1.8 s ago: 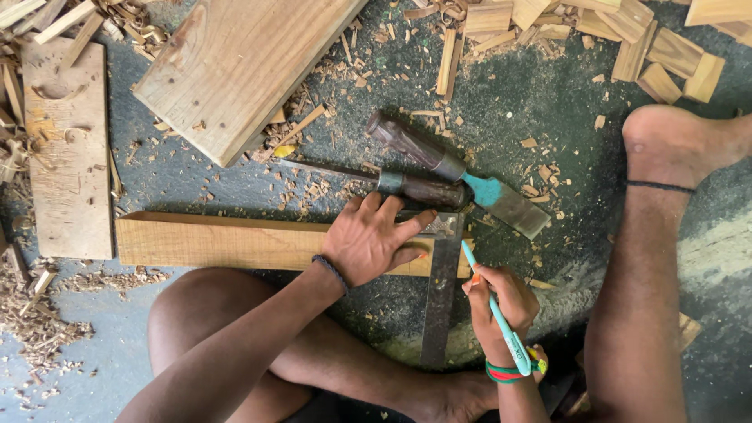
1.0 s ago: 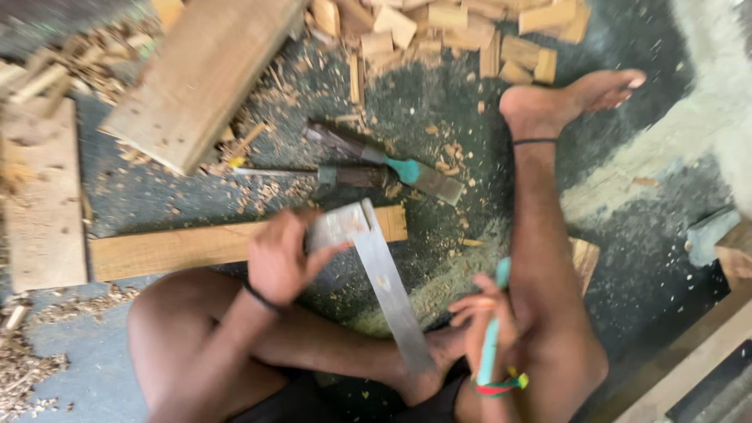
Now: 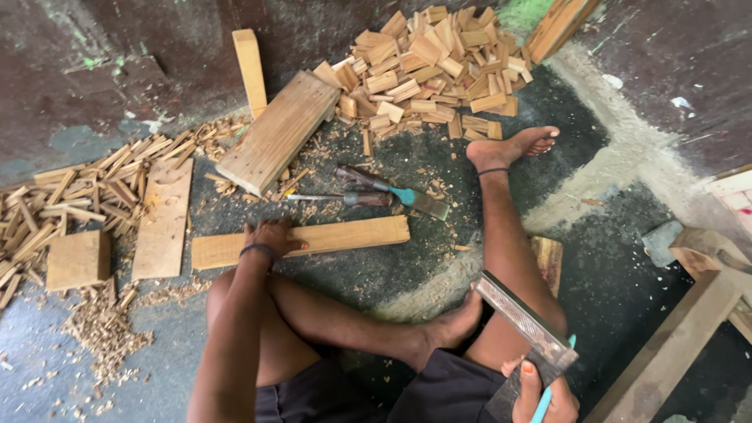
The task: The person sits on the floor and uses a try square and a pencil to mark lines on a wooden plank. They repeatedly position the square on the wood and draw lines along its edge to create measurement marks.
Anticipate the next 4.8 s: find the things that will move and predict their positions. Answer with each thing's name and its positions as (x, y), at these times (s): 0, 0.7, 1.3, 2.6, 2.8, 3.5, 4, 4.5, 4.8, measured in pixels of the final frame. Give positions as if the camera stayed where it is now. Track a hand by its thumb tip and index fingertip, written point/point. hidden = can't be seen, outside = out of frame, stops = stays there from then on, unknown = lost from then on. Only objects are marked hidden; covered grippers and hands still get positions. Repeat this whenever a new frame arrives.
long narrow wooden plank: (301, 241) (326, 240) (324, 231) (381, 179) (339, 143) (328, 217) (338, 198) (334, 189) (333, 197)
metal try square: (538, 350) (521, 356) (557, 342) (568, 346) (562, 338) (562, 333) (555, 336) stops
turquoise pencil: (549, 394) (530, 394) (554, 394) (565, 384) (559, 378) (562, 371) stops
left hand: (307, 245)/(295, 217) (334, 258)/(332, 218) (334, 250)/(325, 219) (366, 180)/(353, 156) (376, 184)/(345, 170) (337, 207)/(340, 211) (353, 214)/(348, 212) (367, 217)/(358, 174) (355, 212)/(351, 185)
right hand: (528, 362)/(523, 358) (515, 361)/(512, 361) (558, 347)/(548, 344) (570, 341)/(567, 340) (563, 340)/(556, 336) (561, 334)/(555, 333) (560, 333)/(554, 333) stops

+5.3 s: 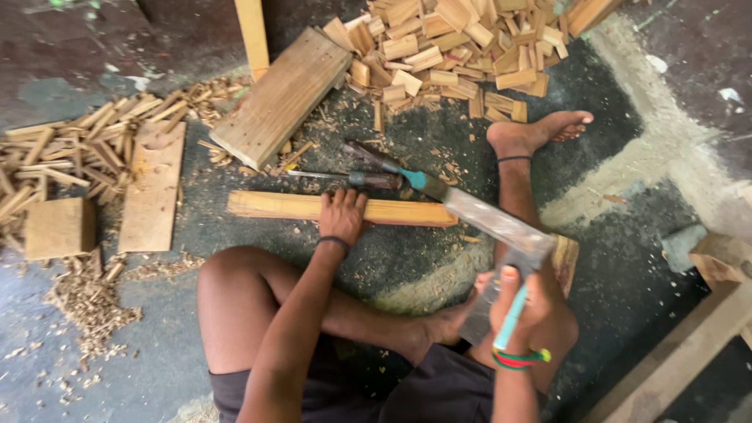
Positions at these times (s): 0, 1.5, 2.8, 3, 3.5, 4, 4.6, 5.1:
metal try square: (508, 258) (371, 204) (390, 213) stops
turquoise pencil: (512, 315) (477, 255) (436, 206) stops
left hand: (371, 222)/(363, 197) (344, 177)/(340, 173) (371, 180)/(377, 172) (371, 189)/(376, 175) (372, 220)/(380, 190) (371, 202)/(381, 189) stops
right hand: (511, 267)/(505, 272) (461, 236)/(463, 229) (411, 202)/(425, 197) (411, 202)/(424, 198) (409, 201)/(425, 198) (409, 200)/(423, 196) stops

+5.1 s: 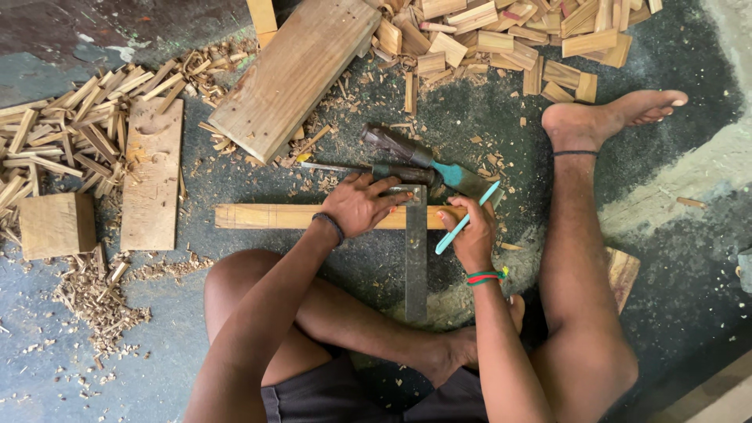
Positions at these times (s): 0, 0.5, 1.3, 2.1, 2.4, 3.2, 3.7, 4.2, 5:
turquoise pencil: (466, 217) (521, 229) (467, 244) (459, 254) (456, 246) (456, 246) (481, 282) (485, 237) (469, 230)
left hand: (391, 210)/(408, 195) (391, 210)/(408, 195) (393, 210)/(407, 195) (391, 209)/(406, 194) (391, 211)/(406, 196) (392, 210)/(406, 195) (391, 211)/(406, 194) (394, 219)/(405, 196) (399, 230)/(410, 195)
right hand: (438, 213)/(454, 204) (529, 227)/(514, 192) (451, 223)/(455, 213) (441, 235)/(441, 230) (439, 228)/(440, 224) (436, 227)/(439, 227) (455, 265)/(456, 261) (473, 215)/(480, 198) (457, 211)/(465, 189)

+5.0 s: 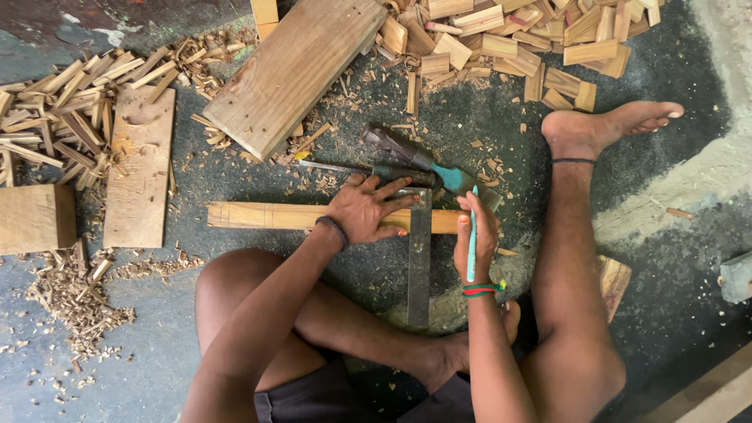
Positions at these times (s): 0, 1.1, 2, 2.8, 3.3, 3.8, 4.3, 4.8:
turquoise pencil: (472, 235) (492, 243) (462, 251) (464, 259) (462, 254) (470, 263) (463, 253) (465, 270)
right hand: (462, 215)/(469, 193) (490, 224)/(489, 196) (445, 232)/(447, 221) (448, 238)/(449, 229) (445, 233)/(447, 225) (450, 244)/(449, 235) (446, 234)/(445, 225) (444, 257)/(445, 245)

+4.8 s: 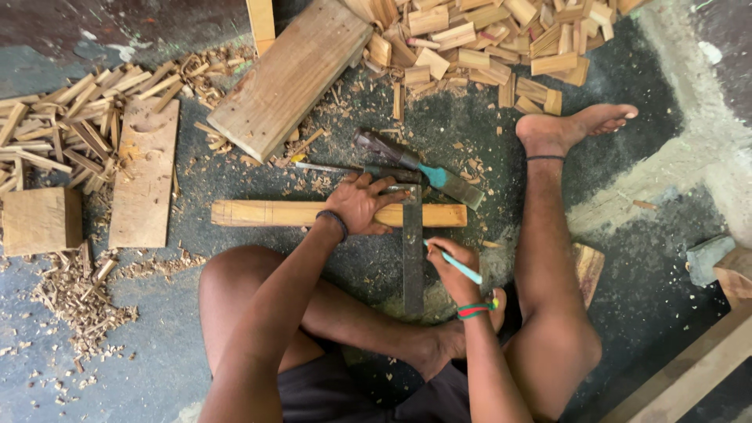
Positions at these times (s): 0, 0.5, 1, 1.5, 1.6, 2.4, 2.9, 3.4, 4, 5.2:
metal try square: (412, 229) (411, 230) (411, 233) (414, 233) (415, 233) (428, 236) stops
turquoise pencil: (454, 262) (504, 250) (477, 247) (464, 246) stops
left hand: (387, 234)/(404, 193) (388, 235)/(404, 192) (391, 238)/(403, 197) (391, 209)/(407, 197) (392, 210)/(408, 196) (408, 212)/(418, 198) (401, 213)/(410, 198) (399, 212)/(409, 197) (404, 213)/(413, 198) (405, 213)/(412, 200)
right hand: (433, 251)/(433, 240) (498, 227)/(504, 211) (467, 230)/(467, 222) (453, 226)/(457, 219) (451, 227)/(455, 219) (451, 229)/(449, 222) (439, 229)/(442, 226) (436, 238)/(441, 226) (445, 231)/(447, 220) (447, 228)/(448, 217)

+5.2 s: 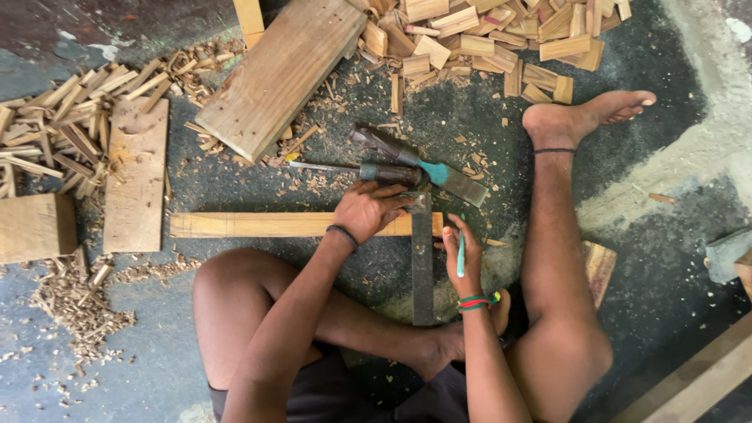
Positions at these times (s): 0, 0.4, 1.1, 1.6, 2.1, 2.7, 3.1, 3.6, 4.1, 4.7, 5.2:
metal try square: (422, 236) (423, 238) (423, 240) (422, 239) (421, 241) (421, 240) (418, 237) (420, 239) (406, 237) (410, 239) (414, 238)
turquoise pencil: (461, 248) (470, 247) (470, 250) (476, 260) (473, 244) (468, 249) (459, 269) (504, 263) (481, 250) (453, 238) (454, 236)
left hand: (402, 214)/(409, 200) (402, 214)/(408, 200) (401, 215)/(408, 201) (401, 215)/(409, 201) (402, 216)/(408, 202) (403, 215)/(407, 202) (399, 212)/(405, 198) (394, 212)/(402, 203) (370, 202)/(386, 197) (388, 203)/(392, 200) (390, 202)/(395, 197)
right hand: (447, 229)/(448, 216) (468, 232)/(463, 212) (453, 232)/(452, 220) (451, 244)/(450, 241) (451, 227)/(449, 226) (448, 230)/(448, 230) (438, 252)/(438, 251) (486, 245)/(490, 238) (468, 234)/(475, 213) (429, 240)/(444, 211) (430, 241)/(444, 211)

